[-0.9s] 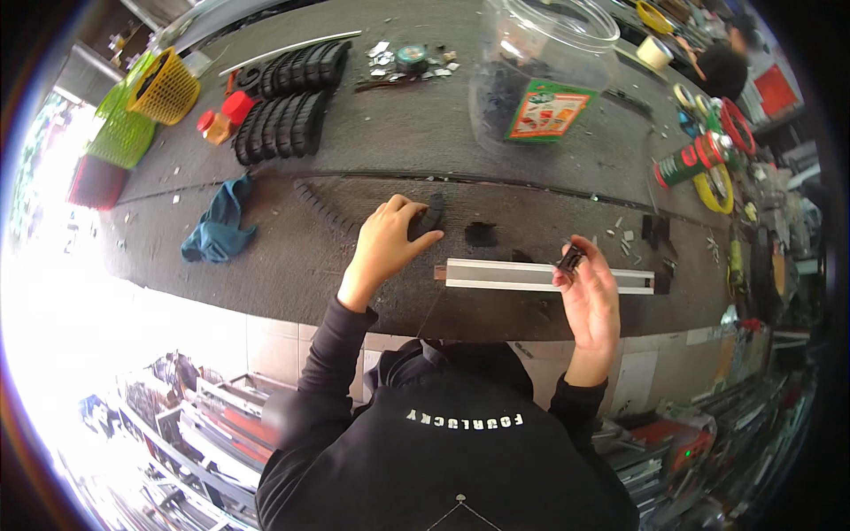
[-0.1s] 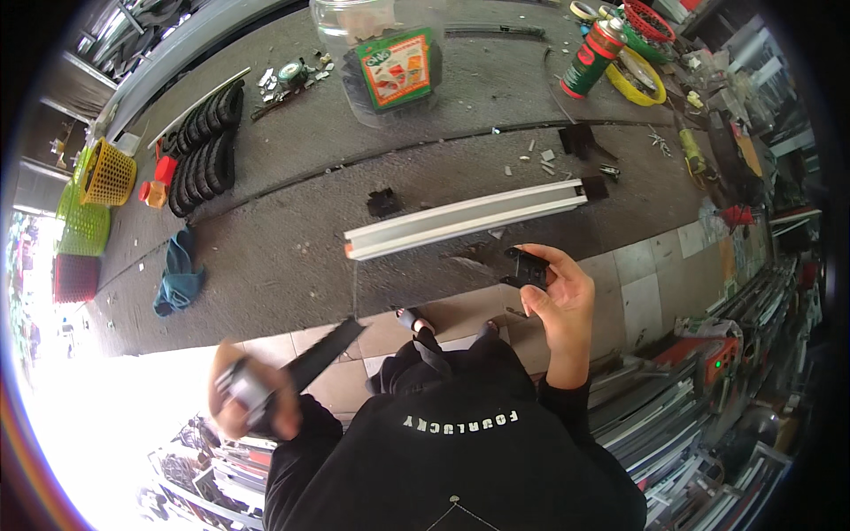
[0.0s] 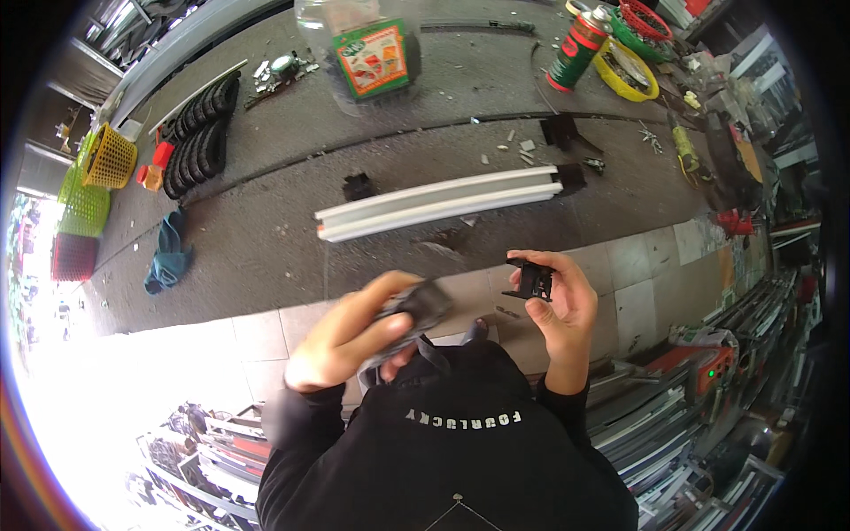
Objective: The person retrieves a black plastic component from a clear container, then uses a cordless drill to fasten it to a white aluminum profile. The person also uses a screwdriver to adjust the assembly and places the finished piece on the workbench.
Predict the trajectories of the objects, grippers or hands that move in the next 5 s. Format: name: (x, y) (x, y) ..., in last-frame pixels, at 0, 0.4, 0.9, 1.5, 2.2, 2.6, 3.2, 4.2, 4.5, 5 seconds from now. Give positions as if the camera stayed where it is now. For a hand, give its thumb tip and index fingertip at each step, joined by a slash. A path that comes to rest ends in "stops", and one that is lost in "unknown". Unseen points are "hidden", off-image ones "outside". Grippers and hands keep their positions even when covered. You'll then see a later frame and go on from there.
black plastic link chain: (409, 319) (569, 355) (598, 360) (401, 370) (300, 361) (325, 322) (486, 311) (625, 302) (640, 312) (636, 334)
black plastic end bracket with holes: (533, 279) (637, 340) (635, 347) hidden hidden hidden hidden hidden hidden hidden
black plastic end connector: (359, 187) (359, 187) (359, 187) (359, 187) (359, 187) (373, 167) (561, 228) (669, 277) (669, 296) (663, 320)
left hand: (394, 324)/(416, 303) (578, 353)/(579, 339) (603, 363)/(600, 349) (308, 345)/(326, 310) (303, 395)/(313, 363) (321, 335)/(340, 293) (511, 336)/(510, 311) (639, 315)/(632, 293) (655, 327)/(644, 305) (649, 353)/(636, 343)
right hand: (520, 303)/(531, 253) (624, 359)/(630, 320) (625, 361)/(629, 330) (482, 404)/(462, 369) (298, 323)/(278, 299) (379, 183)/(375, 161) (560, 252)/(562, 205) (686, 290)/(670, 259) (694, 311)/(667, 272) (678, 338)/(661, 298)

